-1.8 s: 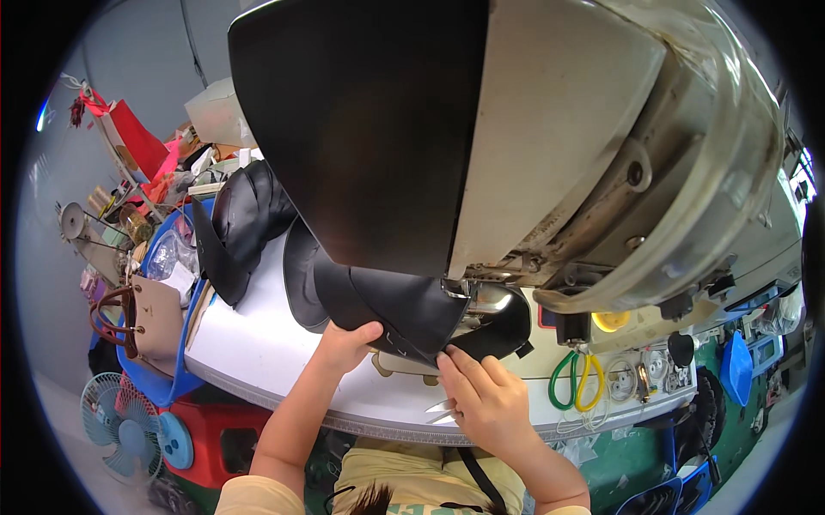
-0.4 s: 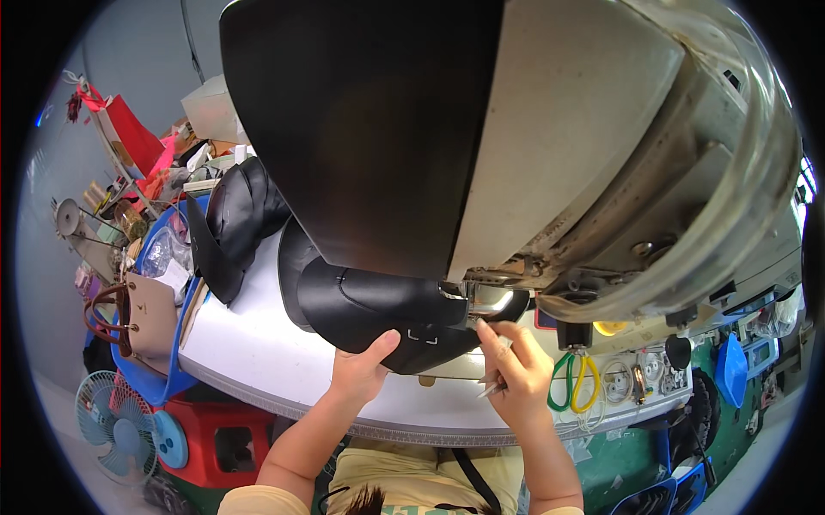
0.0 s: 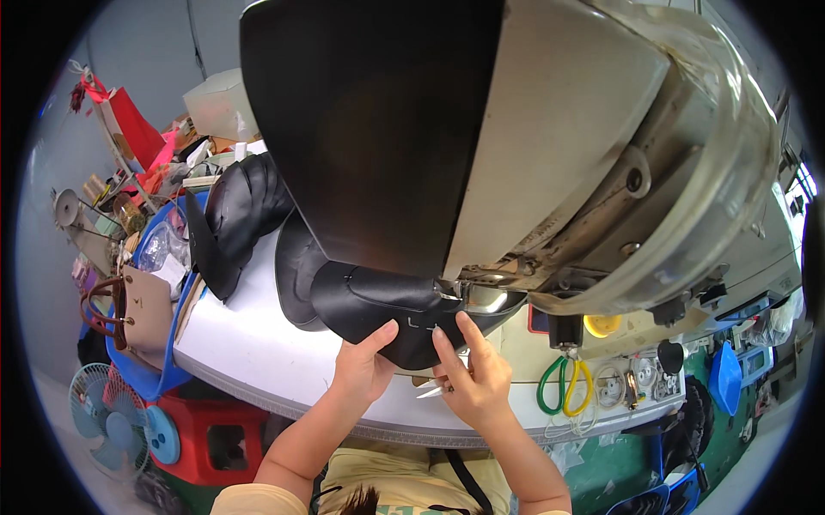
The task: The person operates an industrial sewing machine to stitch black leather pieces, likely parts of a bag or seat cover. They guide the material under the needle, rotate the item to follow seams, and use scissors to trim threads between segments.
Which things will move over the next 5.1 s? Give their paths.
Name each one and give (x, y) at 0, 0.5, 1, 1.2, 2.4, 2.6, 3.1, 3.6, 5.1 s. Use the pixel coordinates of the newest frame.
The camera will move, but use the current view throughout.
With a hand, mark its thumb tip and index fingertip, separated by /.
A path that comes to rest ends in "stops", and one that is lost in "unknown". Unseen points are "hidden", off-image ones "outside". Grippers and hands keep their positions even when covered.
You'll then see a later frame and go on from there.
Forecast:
black leather shoe upper: (393, 313) (414, 326) (415, 340) (416, 345) (456, 316) (394, 285) (353, 327) (307, 285) (297, 287)
black leather shoe upper: (226, 232) (226, 232) (226, 232) (226, 232) (226, 232) (226, 232) (226, 232) (226, 232) (395, 345)
small metal thread snips: (434, 389) (459, 393) (481, 385) (502, 373) (534, 356) (517, 387) (378, 314) (367, 345) (472, 360)
left hand: (394, 325)/(392, 294) (340, 299)/(385, 299) (360, 367)/(377, 340) (379, 393)/(388, 365) (442, 350)/(459, 311) (376, 274)/(380, 255) (310, 340)/(336, 337) (252, 309)/(269, 300) (377, 439)/(353, 427)
right hand: (440, 363)/(436, 332) (470, 369)/(458, 329) (492, 366)/(472, 332) (507, 360)/(480, 327) (524, 335)/(519, 304) (479, 369)/(497, 339) (371, 318)/(383, 307) (357, 352)/(369, 344) (421, 371)/(419, 341)

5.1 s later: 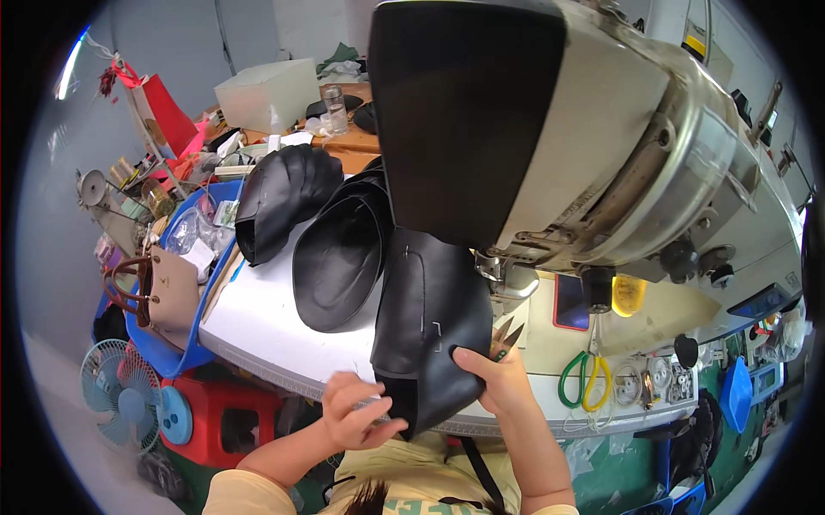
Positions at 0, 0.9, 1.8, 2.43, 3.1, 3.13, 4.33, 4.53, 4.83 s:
black leather shoe upper: (429, 328) (497, 321) (492, 316) (494, 318) (467, 299) (468, 299) (431, 302) (426, 303) (425, 303)
small metal thread snips: (504, 342) (567, 306) (493, 367) (515, 358) (545, 340) (543, 340) (505, 395) (513, 388) (524, 379)
left hand: (407, 418)/(387, 402) (466, 299)/(485, 289) (460, 301)/(479, 286) (473, 291)/(483, 277) (423, 287)/(415, 262) (418, 284)/(421, 266) (406, 325)/(409, 295) (408, 325)/(413, 301) (415, 325)/(413, 296)
right hand: (456, 350)/(454, 323) (534, 298)/(540, 293) (470, 349)/(502, 305) (507, 328)/(509, 302) (528, 309)/(523, 286) (529, 312)/(524, 288) (497, 368)/(494, 344) (502, 359)/(501, 335) (507, 345)/(509, 330)

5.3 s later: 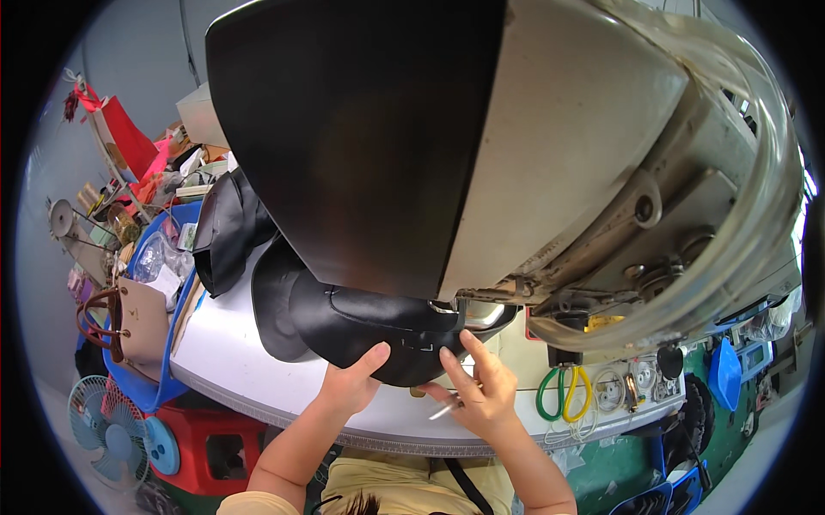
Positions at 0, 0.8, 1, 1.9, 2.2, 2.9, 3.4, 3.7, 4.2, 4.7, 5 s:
black leather shoe upper: (384, 332) (399, 339) (402, 344) (426, 366) (427, 359) (462, 315) (353, 340) (350, 343) (265, 312) (289, 291) (289, 291)
black leather shoe upper: (223, 238) (223, 238) (223, 238) (223, 238) (223, 238) (223, 238) (223, 238) (223, 238) (223, 238) (214, 238) (204, 253)
small metal thread snips: (446, 408) (457, 404) (465, 404) (524, 371) (525, 348) (548, 386) (377, 344) (359, 314) (405, 364) (418, 369) (407, 373)
left hand: (384, 348)/(385, 314) (340, 337)/(357, 311) (353, 366)/(362, 339) (427, 424)/(441, 437) (442, 406)/(455, 417) (411, 338)/(422, 301) (299, 346)/(321, 341) (298, 352)/(327, 343) (230, 328)/(242, 324) (197, 259)/(194, 249) (176, 266)/(176, 260)
right hand: (438, 379)/(445, 353) (471, 379)/(452, 347) (478, 382)/(454, 350) (521, 347)/(486, 330) (507, 334)/(503, 329) (519, 369)/(514, 352) (377, 350)/(383, 337) (355, 317)/(365, 309) (393, 369)/(396, 361) (400, 376)/(404, 363) (392, 379)/(396, 363)

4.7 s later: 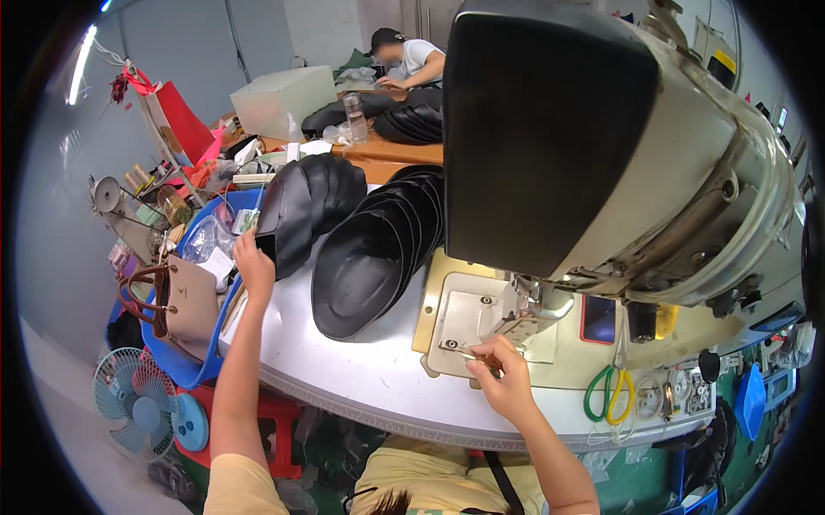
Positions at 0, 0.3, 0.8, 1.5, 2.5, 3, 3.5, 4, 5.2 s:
black leather shoe upper: (284, 221) (274, 234) (456, 345) (525, 350) (534, 344) (534, 335) (529, 335) (519, 324) (478, 316)
small metal thread snips: (482, 360) (472, 364) (523, 355) (594, 341) (596, 323) (545, 387) (531, 388) (572, 363) (516, 416)
left hand: (259, 242)/(258, 232) (238, 247)/(239, 240) (398, 373)/(406, 374) (498, 353)/(521, 337) (500, 309)/(517, 304) (496, 309)/(512, 301) (497, 308)/(507, 299) (507, 322)/(514, 310) (441, 339)/(442, 309)
right hand: (464, 366)/(469, 354) (456, 369)/(463, 353) (469, 361)/(475, 336) (558, 347)/(559, 319) (572, 308)/(572, 309) (518, 364)/(545, 332) (536, 360)/(538, 328) (572, 338)/(562, 312) (522, 396)/(519, 366)

